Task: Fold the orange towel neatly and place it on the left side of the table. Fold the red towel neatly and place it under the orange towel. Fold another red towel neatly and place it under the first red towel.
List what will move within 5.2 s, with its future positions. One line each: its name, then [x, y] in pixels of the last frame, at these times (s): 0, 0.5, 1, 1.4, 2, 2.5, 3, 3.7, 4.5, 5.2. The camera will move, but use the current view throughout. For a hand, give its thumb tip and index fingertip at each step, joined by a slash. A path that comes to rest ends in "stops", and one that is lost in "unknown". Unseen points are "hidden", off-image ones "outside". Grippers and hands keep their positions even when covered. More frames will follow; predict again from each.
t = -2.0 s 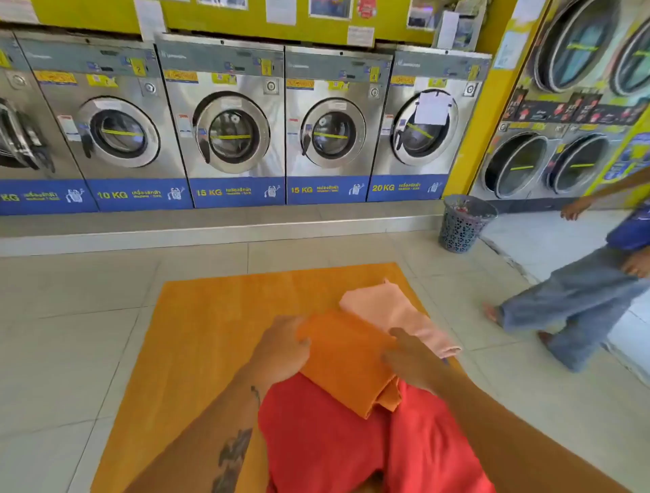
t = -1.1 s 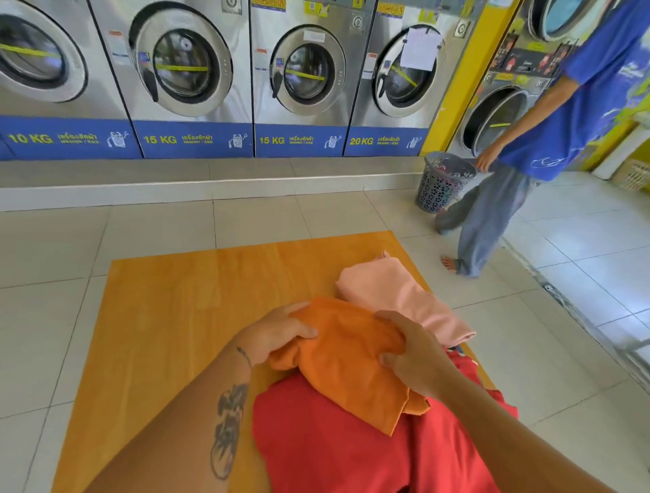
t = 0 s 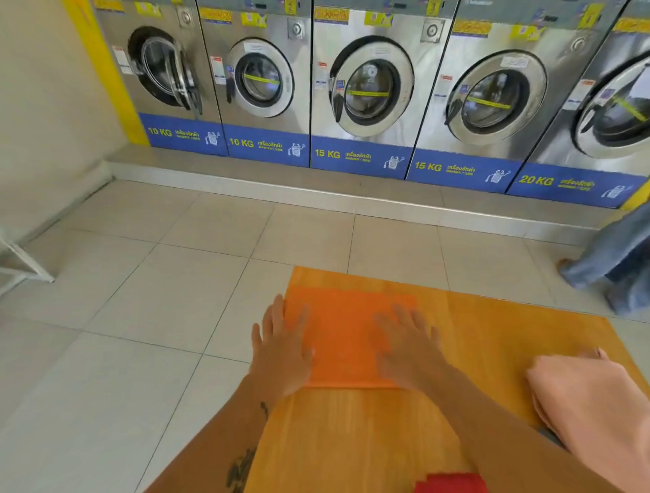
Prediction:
orange towel: [347, 335] [354, 311] stops
red towel: [450, 484] [450, 484] [450, 484] outside outside outside [355, 451] [342, 434] [328, 440] [328, 440]
left hand: [312, 343]/[304, 301] [325, 321]/[324, 292] [418, 429]/[424, 385] outside/[483, 482] outside/[406, 466] outside/[307, 462] [318, 459]/[318, 403] [307, 435]/[309, 399] outside outside
right hand: [376, 353]/[374, 312] [366, 349]/[368, 308] [522, 478]/[503, 429] outside outside/[489, 486] outside/[438, 445] [385, 483]/[404, 422] [404, 487]/[407, 420] outside outside

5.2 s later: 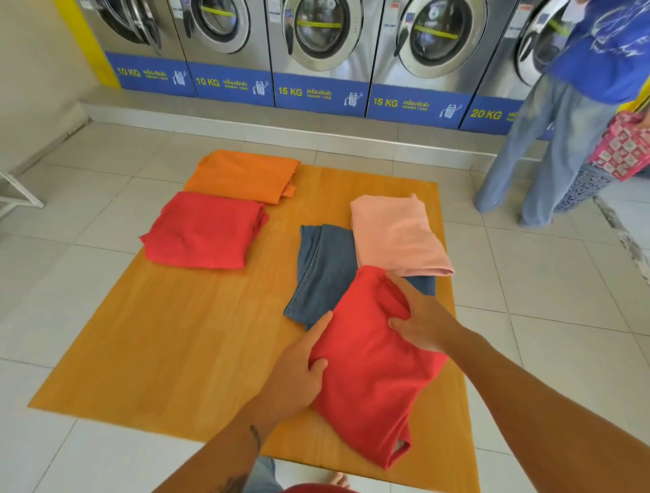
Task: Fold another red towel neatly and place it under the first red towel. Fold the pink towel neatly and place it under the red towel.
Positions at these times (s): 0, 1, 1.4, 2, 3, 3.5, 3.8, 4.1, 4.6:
red towel: [374, 361] [217, 300] [162, 305] [145, 316] [187, 280] stops
pink towel: [398, 236] [398, 236] [398, 236] [398, 236] [394, 232] [390, 230] [390, 219] [392, 284] [392, 285]
left hand: [324, 359]/[331, 312] [172, 281]/[185, 259] [129, 277]/[148, 263] [120, 282]/[134, 266] [355, 281]/[370, 245] [353, 265]/[379, 250] [328, 211]/[340, 193] [342, 231]/[352, 219] [369, 265]/[368, 235]
right hand: [389, 320]/[387, 271] [273, 283]/[280, 254] [205, 304]/[223, 279] [204, 309]/[226, 282] [407, 246]/[433, 227] [405, 233]/[430, 222] [416, 211]/[428, 181] [430, 287]/[422, 259] [427, 297]/[425, 260]

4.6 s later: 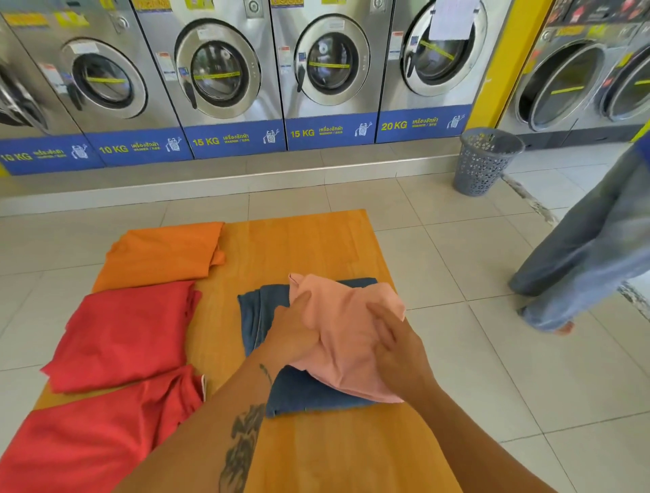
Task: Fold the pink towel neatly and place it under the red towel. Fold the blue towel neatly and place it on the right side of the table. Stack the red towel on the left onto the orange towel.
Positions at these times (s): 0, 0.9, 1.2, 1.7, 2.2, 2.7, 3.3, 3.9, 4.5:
pink towel: [345, 333] outside outside [64, 476] stops
folded blue denim cloth: [300, 371] [300, 371] [300, 371] [300, 371] [326, 346] [324, 340] [309, 258] [314, 255] [314, 255]
left hand: [316, 321]/[308, 288] outside outside/[11, 460] [98, 394]/[110, 368] [282, 365]/[262, 323] [286, 352]/[273, 322] [275, 268]/[267, 246] [187, 287]/[194, 266] [64, 337]/[63, 311]
right hand: [381, 342]/[368, 304] [134, 474]/[115, 428] [148, 481]/[138, 434] [240, 412]/[240, 377] [375, 352]/[382, 319] [350, 341]/[356, 305] [340, 260]/[344, 239] [270, 278]/[263, 255] [174, 315]/[187, 293]

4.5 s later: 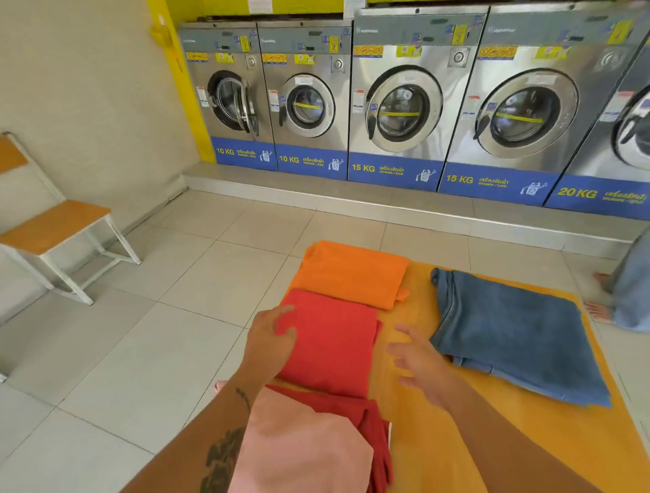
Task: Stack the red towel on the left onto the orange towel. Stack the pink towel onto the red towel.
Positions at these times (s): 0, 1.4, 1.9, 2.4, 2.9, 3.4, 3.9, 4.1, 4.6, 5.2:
red towel: [327, 341] [351, 269] [346, 266] [345, 293] stops
pink towel: [300, 447] [300, 447] [300, 447] [269, 474] [272, 490] [286, 454] [281, 445] [282, 442] [296, 445] [342, 278]
left hand: [291, 329]/[298, 306] [329, 267]/[325, 250] [305, 282]/[306, 264] [235, 401]/[247, 370] [231, 440]/[232, 388] [240, 428]/[238, 376] [255, 419]/[271, 384] [260, 421]/[275, 380] [267, 410]/[280, 375] [309, 269]/[317, 247]
right hand: [384, 348]/[391, 328] [369, 279]/[381, 260] [366, 294]/[378, 272] [350, 409]/[341, 383] [326, 476]/[332, 437] [339, 430]/[360, 389] [331, 466]/[321, 415] [336, 448]/[321, 402] [350, 443]/[340, 399] [379, 285]/[370, 259]

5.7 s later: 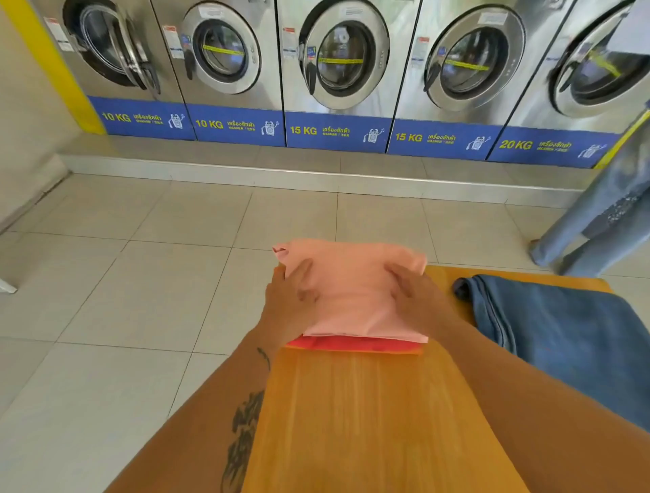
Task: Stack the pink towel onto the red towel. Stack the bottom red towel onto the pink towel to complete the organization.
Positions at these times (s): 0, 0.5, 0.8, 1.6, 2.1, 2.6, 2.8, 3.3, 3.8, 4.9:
red towel: outside outside outside outside outside [360, 273] [353, 284] [353, 298] [358, 294] [353, 291]
pink towel: [351, 289] [355, 293] [362, 328] stops
left hand: [313, 291]/[309, 258] [294, 314]/[295, 286] [265, 460]/[273, 414] outside/[288, 490] outside/[324, 463] [303, 242]/[308, 213] [303, 262]/[313, 240] [319, 261]/[329, 247] [329, 259]/[336, 248] [295, 244]/[297, 256]
right hand: [395, 287]/[386, 265] [407, 309]/[407, 277] [442, 446]/[425, 404] outside/[501, 446] outside/[433, 458] [415, 247]/[410, 203] [408, 278]/[407, 240] [357, 247]/[357, 241] [378, 246]/[388, 243] [410, 290]/[415, 291]

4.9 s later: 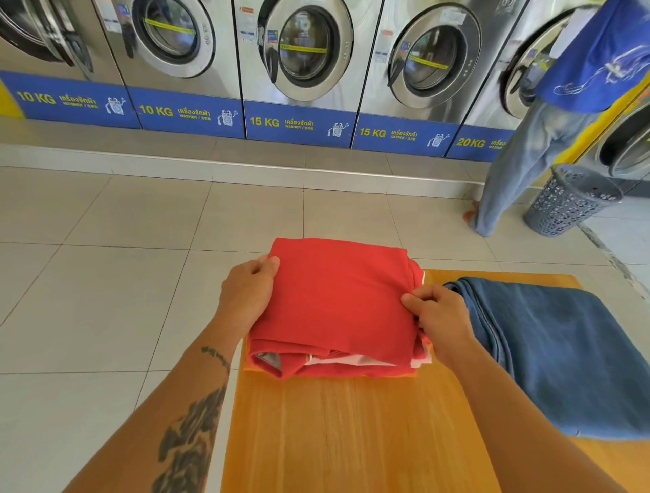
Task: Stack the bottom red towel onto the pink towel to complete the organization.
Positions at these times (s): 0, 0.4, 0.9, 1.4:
left hand: [273, 254]/[275, 266] [282, 235]/[288, 245] [271, 241]/[264, 234] [267, 303]/[263, 271]
right hand: [402, 299]/[407, 300] [396, 254]/[400, 263] [395, 262]/[405, 269] [399, 313]/[405, 286]

